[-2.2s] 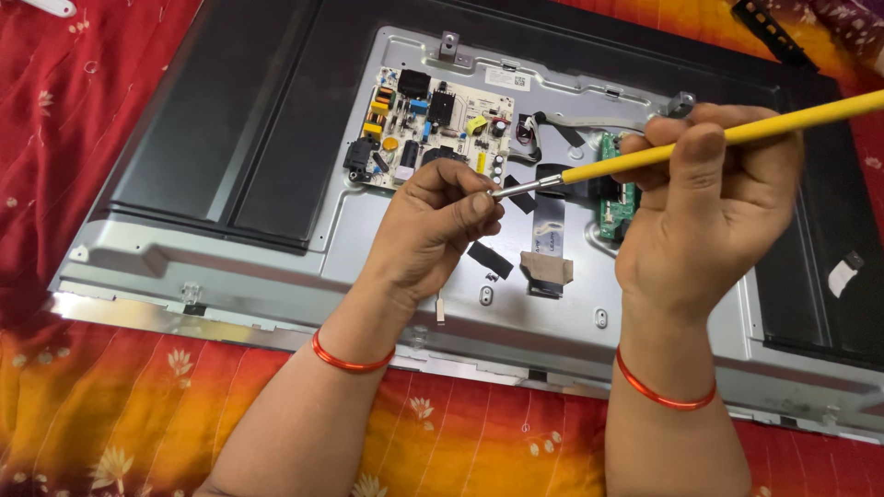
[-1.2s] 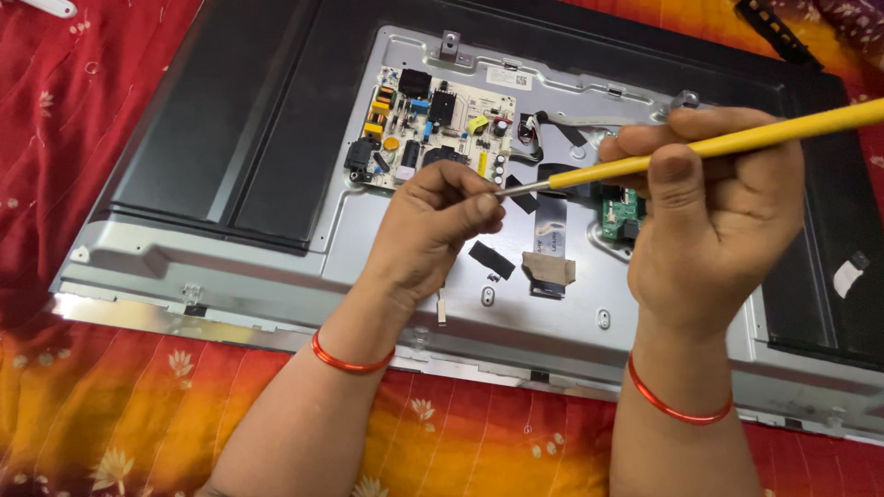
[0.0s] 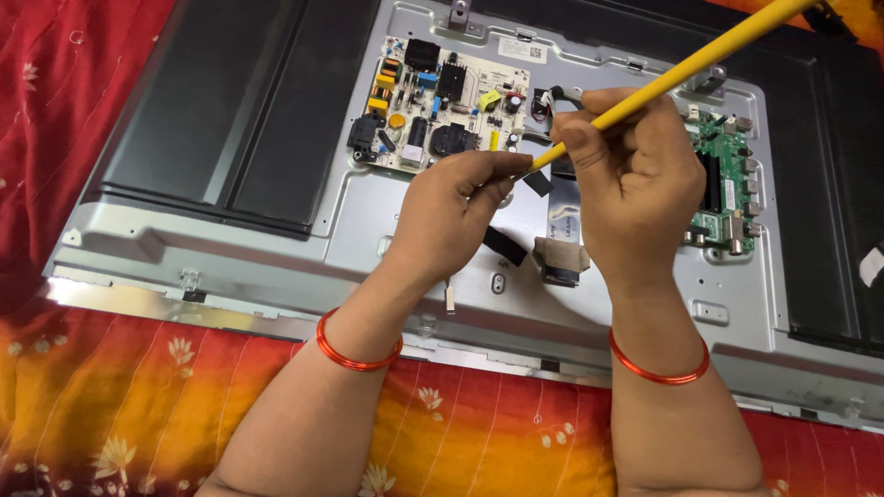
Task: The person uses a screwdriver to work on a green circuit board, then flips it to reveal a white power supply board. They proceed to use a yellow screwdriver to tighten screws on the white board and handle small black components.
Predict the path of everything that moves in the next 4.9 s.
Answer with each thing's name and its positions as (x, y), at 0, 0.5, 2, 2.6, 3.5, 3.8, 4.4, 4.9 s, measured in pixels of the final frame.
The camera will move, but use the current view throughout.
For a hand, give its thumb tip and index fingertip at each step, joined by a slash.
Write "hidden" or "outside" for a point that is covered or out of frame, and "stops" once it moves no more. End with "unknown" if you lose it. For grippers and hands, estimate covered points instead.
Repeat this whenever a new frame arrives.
yellow screwdriver: (660, 86) (653, 88) (588, 62) (615, 77) (573, 100) (609, 107) (574, 88) (565, 87)
left hand: (504, 185)/(526, 159) (504, 185)/(523, 159) (525, 165)/(526, 146) (532, 178)/(530, 162) (513, 185)/(517, 167) (510, 187)/(509, 177) (511, 188)/(516, 167) (507, 189)/(506, 181)
right hand: (566, 123)/(591, 109) (561, 122)/(587, 115) (547, 123)/(557, 94) (522, 130)/(547, 107) (511, 166)/(518, 127) (518, 144)/(547, 128) (498, 162)/(524, 131) (495, 156)/(511, 129)

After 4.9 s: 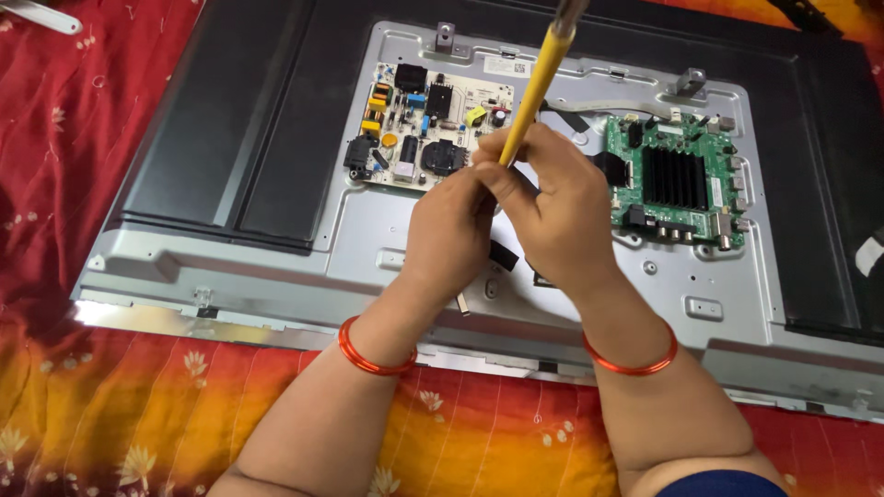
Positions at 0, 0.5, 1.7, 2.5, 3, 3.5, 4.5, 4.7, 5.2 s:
yellow screwdriver: (533, 97) (540, 87) (580, 95) (634, 117) (565, 132) (574, 133) (673, 118) (672, 118) (667, 120)
small metal screw: hidden hidden hidden hidden (484, 273) (489, 274) (499, 222) (503, 224) (506, 227)
left hand: (494, 193)/(493, 186) (499, 185)/(495, 178) (506, 183)/(508, 168) (476, 199)/(473, 179) (466, 191)/(462, 180) (470, 192)/(466, 180) (496, 230)/(513, 214) (500, 236)/(513, 217) (502, 236)/(509, 228)
right hand: (474, 164)/(487, 138) (490, 161)/(492, 139) (500, 140)/(523, 124) (576, 130)/(590, 112) (499, 200)/(521, 171) (517, 189)/(534, 166) (645, 125)/(655, 114) (638, 120)/(651, 116) (633, 128)/(645, 121)

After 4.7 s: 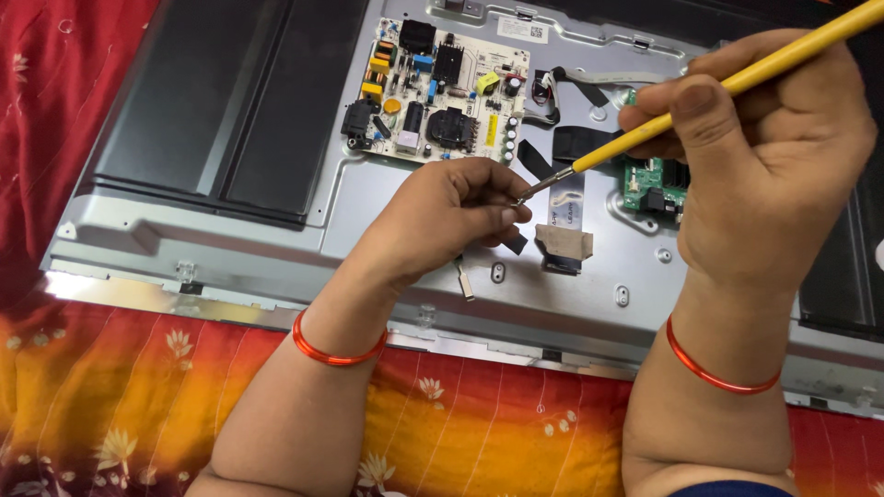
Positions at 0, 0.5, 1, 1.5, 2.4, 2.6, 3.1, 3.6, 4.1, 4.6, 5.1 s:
yellow screwdriver: (732, 86) (726, 88) (724, 88) (726, 86) (762, 99) (758, 99) (754, 103) (749, 118) (738, 95) (750, 48) outside
small metal screw: (518, 202) (521, 204) (519, 203) (520, 199) (511, 160) (508, 159) (507, 159) (496, 151) (487, 157) (520, 86) (513, 36)
left hand: (514, 214)/(529, 194) (516, 214)/(524, 206) (492, 237)/(496, 234) (510, 225)/(520, 177) (495, 165)/(499, 154) (495, 160)/(499, 150) (498, 161)/(502, 150) (488, 151)/(487, 142) (511, 170)/(504, 127) (518, 173)/(515, 150) (534, 200)/(524, 183)
right hand: (693, 86)/(705, 83) (686, 95)/(697, 89) (687, 89)/(702, 82) (692, 97)/(703, 80) (759, 95)/(760, 81) (755, 100)/(760, 85) (753, 97)/(762, 82) (730, 117)/(747, 92) (707, 105)/(730, 82) (700, 36)/(716, 39) outside

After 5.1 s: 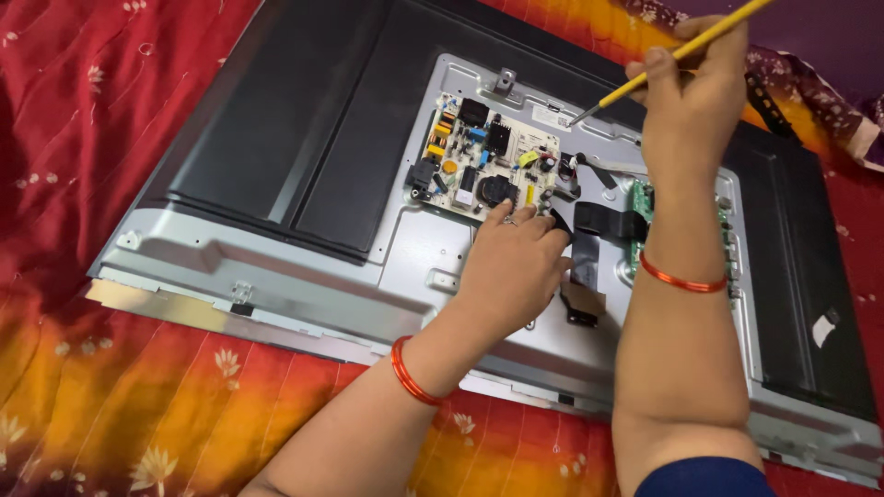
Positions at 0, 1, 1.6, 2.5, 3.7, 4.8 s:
yellow screwdriver: (677, 55) (645, 68) (633, 59) (616, 64) (630, 66) (607, 75)
small metal screw: (569, 126) (557, 135) stops
left hand: (567, 262)/(557, 246) (574, 265)/(562, 247) (575, 265)/(561, 251) (573, 267)/(559, 249) (572, 268)/(562, 244) (592, 291)/(610, 226)
right hand: (660, 51)/(682, 26) (637, 59)/(657, 42) (619, 36)/(637, 48) (591, 64)/(618, 61) (617, 68)/(627, 51) (583, 85)/(592, 74)

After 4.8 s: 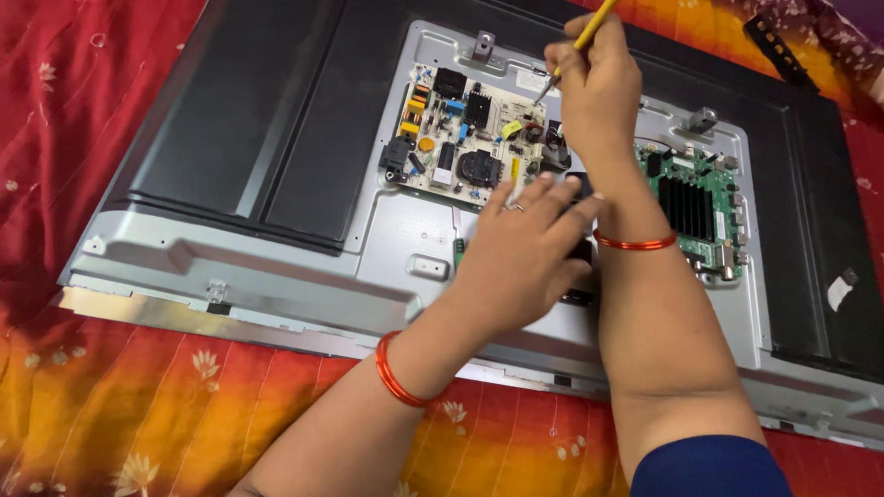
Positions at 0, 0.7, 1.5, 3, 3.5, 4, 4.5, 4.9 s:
yellow screwdriver: (588, 32) (596, 39) (584, 39) (599, 44) (596, 45) (593, 46) (579, 48) (579, 57)
left hand: (577, 269)/(593, 200) (600, 301)/(613, 216) (605, 312)/(622, 226) unknown
right hand: (564, 45)/(573, 32) (564, 43)/(583, 42) (572, 47)/(573, 31) (577, 55)/(587, 28) (579, 54)/(582, 32) (580, 51)/(584, 27) (554, 61)/(563, 52) (557, 54)/(562, 61)

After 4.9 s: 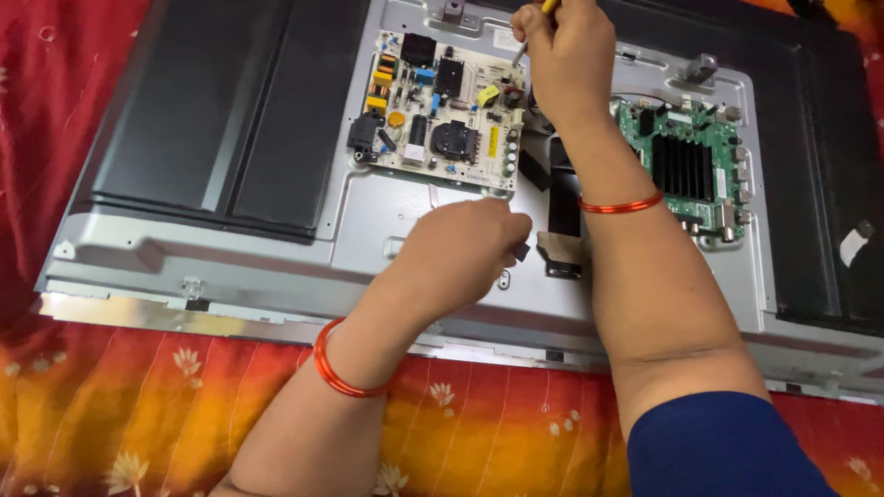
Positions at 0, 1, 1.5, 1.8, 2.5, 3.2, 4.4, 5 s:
yellow screwdriver: (550, 7) (585, 2) (588, 3) (586, 3) (582, 5) (579, 6) (574, 12) (565, 21)
left hand: (505, 259)/(505, 249) (497, 259)/(506, 264) (495, 272)/(497, 266) (496, 260)/(497, 262) (480, 266)/(486, 263) (496, 254)/(498, 252) (514, 266)/(515, 260) (516, 268)/(516, 261)
right hand: (526, 5)/(533, 13) outside outside outside outside outside outside/(558, 4) outside/(556, 11)

